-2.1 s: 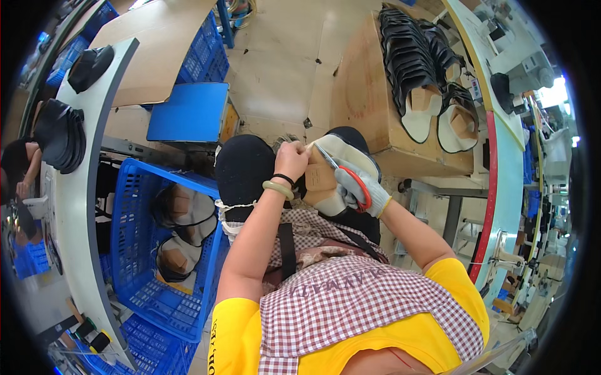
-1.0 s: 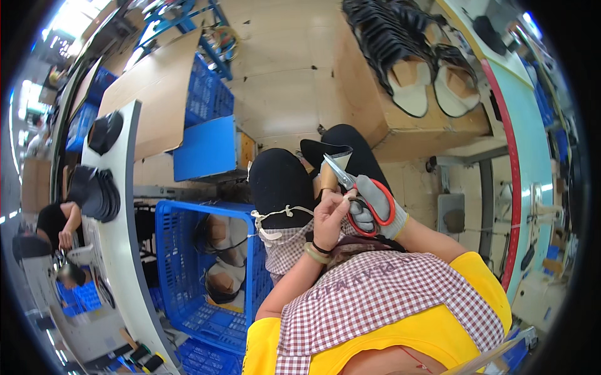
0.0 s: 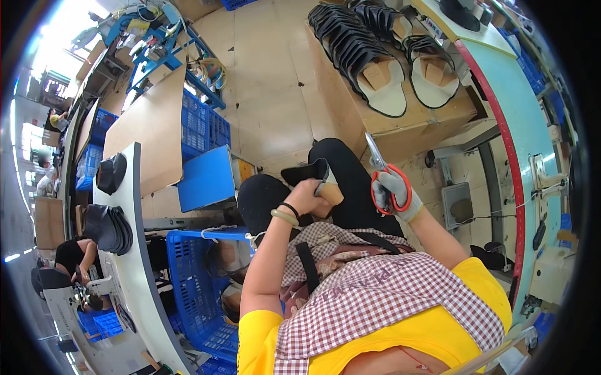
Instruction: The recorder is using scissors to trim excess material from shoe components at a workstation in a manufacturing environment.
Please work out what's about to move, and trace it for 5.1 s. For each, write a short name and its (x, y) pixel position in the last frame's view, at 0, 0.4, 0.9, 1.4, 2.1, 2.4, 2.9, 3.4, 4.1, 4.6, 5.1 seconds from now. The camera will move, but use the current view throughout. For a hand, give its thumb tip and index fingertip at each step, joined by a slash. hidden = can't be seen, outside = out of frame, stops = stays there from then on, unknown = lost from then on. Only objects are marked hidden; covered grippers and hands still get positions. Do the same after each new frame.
red-handled scissors: (385, 175) (350, 174) (403, 149) (424, 122) (444, 121) (404, 112) (362, 130) (375, 146) (361, 145) (274, 180) (333, 146)
black shoe upper with cream lining: (317, 184) (344, 206) (366, 176) (400, 98) stops
black shoe upper with cream lining: (228, 256) (228, 256) (228, 256) (228, 256) (228, 256) (228, 256) (228, 256) (228, 256) (245, 253) (222, 225) (293, 185)
left hand: (325, 203)/(324, 189) (302, 202)/(314, 195) (310, 166)/(312, 157) (360, 123)/(354, 111) (356, 145)/(354, 138) (367, 155)/(363, 142) (288, 178)/(287, 177) (228, 252)/(221, 248) (243, 263)/(227, 259) (215, 262)/(195, 260) (260, 201)/(258, 191)
right hand: (381, 174)/(372, 166) (334, 179)/(307, 176) (391, 165)/(392, 137) (418, 117)/(427, 111) (447, 110)/(443, 110) (426, 105)/(402, 99) (379, 111)/(351, 116) (376, 131)/(361, 133) (360, 129)/(347, 130) (266, 197)/(252, 170) (314, 152)/(314, 126)

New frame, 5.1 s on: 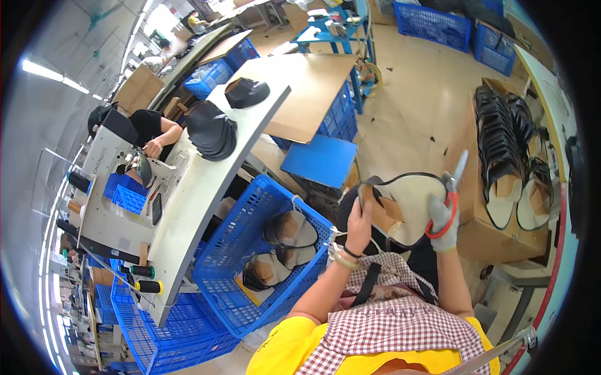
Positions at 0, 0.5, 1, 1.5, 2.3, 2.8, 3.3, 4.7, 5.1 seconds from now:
red-handled scissors: (449, 199) (458, 193) (458, 198) (446, 255) (429, 264) (425, 269) (427, 273) (432, 273) (434, 271)
black shoe upper with cream lining: (399, 208) (423, 215) (418, 210) (413, 208) (417, 213) (419, 214) (420, 218) (424, 221) (424, 223)
left hand: (368, 202)/(368, 194) (393, 207)/(397, 213) (406, 230)/(406, 235) (408, 223)/(409, 213) (401, 238)/(401, 237) (405, 237)/(405, 241) (415, 256)/(415, 257) (409, 244)/(411, 239) (416, 240)/(412, 240)
right hand: (435, 194)/(443, 174) (452, 191)/(462, 182) (452, 192)/(459, 190) (451, 252)/(440, 241) (437, 256)/(415, 253) (435, 257)/(417, 252) (436, 260)/(422, 256) (436, 267)/(428, 257) (440, 264)/(429, 256)

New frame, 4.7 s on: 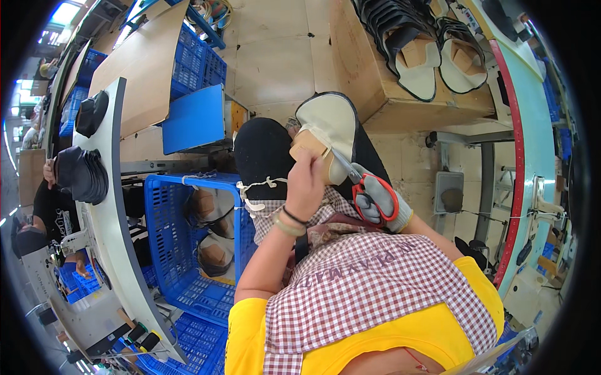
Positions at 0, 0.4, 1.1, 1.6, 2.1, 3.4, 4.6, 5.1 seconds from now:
red-handled scissors: (366, 187) (368, 184) (371, 178) (367, 169) (359, 159) (376, 147) (352, 166) (353, 158)
black shoe upper with cream lining: (325, 136) (328, 135) (329, 133) (329, 132) (326, 127) (332, 137) (339, 130) (335, 130)
left hand: (321, 167)/(320, 162) (329, 156)/(325, 158) (334, 158)/(329, 159) (336, 159)/(332, 160) (338, 168)/(335, 167) (331, 138)/(328, 135) (324, 123)/(325, 123) (320, 131)/(322, 134)
right hand: (367, 180)/(353, 169) (370, 175)/(353, 167) (371, 169)/(356, 163) (368, 158)/(361, 168) (357, 142)/(354, 158) (373, 141)/(363, 132) (353, 158)/(349, 170) (350, 153)/(346, 158)

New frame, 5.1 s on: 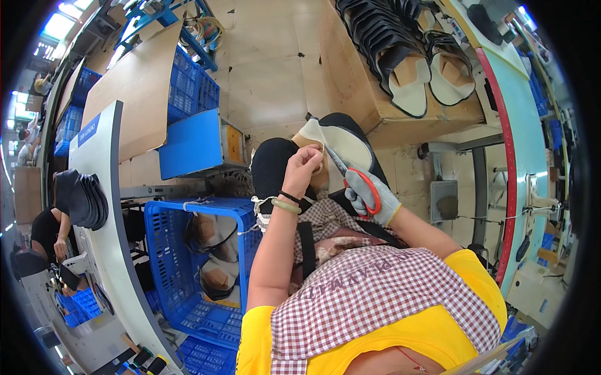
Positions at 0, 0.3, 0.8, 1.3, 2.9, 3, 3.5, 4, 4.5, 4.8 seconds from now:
red-handled scissors: (353, 179) (352, 174) (355, 165) (357, 162) (337, 163) (338, 168) (330, 181) (352, 187) (376, 180) (376, 176)
black shoe upper with cream lining: (333, 152) (334, 150) (328, 152) (329, 152) (311, 154) (308, 152) (287, 147) (326, 145) (344, 160) (344, 160)
thin beige trimmed strip: (322, 150) (321, 151) (314, 148) (318, 143) (291, 143) (291, 148) (275, 164) (327, 176) hidden hidden
left hand: (319, 154)/(321, 157) (319, 155)/(321, 150) (318, 156)/(318, 164) (320, 143)/(322, 150) (294, 144)/(295, 152) (289, 153)/(290, 162) (270, 172)/(274, 180) (332, 193)/(333, 200) (302, 202)/(309, 211) (241, 169)/(222, 148)
right hand: (350, 175)/(346, 179) (347, 167)/(346, 174) (348, 154)/(345, 165) (349, 154)/(341, 154) (334, 153)/(331, 163) (336, 157)/(332, 172) (331, 166)/(320, 181) (361, 175)/(337, 176) (383, 164)/(370, 179) (381, 169)/(369, 173)

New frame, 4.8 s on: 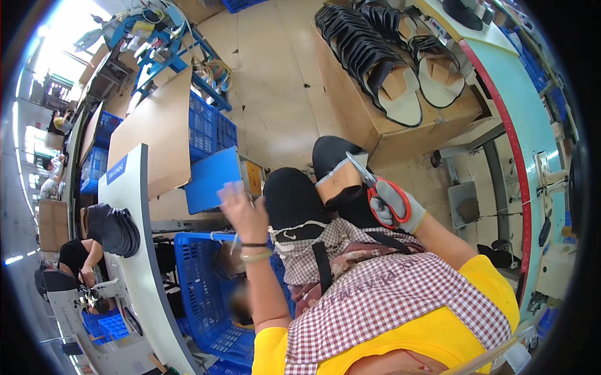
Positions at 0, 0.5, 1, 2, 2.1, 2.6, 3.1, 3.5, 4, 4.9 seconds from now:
red-handled scissors: (377, 191) (404, 164) (403, 140) (410, 102) (423, 108) (431, 122) (339, 170) (327, 172) (317, 185) (306, 184)
black shoe upper with cream lining: (341, 180) (360, 186) (356, 177) (390, 94) (402, 98) stops
left hand: (258, 200)/(239, 183) (363, 205)/(365, 195) (322, 188)/(325, 174) (397, 131)/(397, 124) (432, 153)/(436, 146) (357, 353)/(397, 349) unknown
right hand: (380, 184)/(371, 189) (393, 171)/(387, 155) (389, 151)/(380, 130) (413, 97)/(415, 102) (422, 103)/(426, 105) (431, 111)/(439, 100) (333, 170)/(334, 147) (329, 180)/(325, 156) (317, 188)/(309, 167) (312, 191)/(305, 175)

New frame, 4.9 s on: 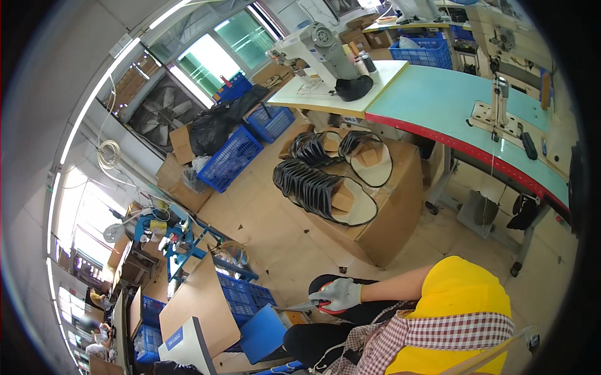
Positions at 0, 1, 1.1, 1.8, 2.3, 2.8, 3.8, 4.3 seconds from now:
red-handled scissors: (317, 305) (327, 295) (327, 294) (337, 275) (334, 284) (334, 284) (315, 298) (322, 266)
black shoe upper with cream lining: hidden hidden hidden outside outside outside (308, 332) (330, 303)
left hand: outside outside outside outside outside outside (300, 340)/(301, 333) (316, 321)/(326, 318)
right hand: (325, 307)/(314, 300) (331, 300)/(320, 290) (332, 300)/(322, 288) (337, 279)/(325, 267) (336, 285)/(321, 275) (331, 286)/(321, 273) (307, 310)/(300, 295) (313, 265)/(315, 259)

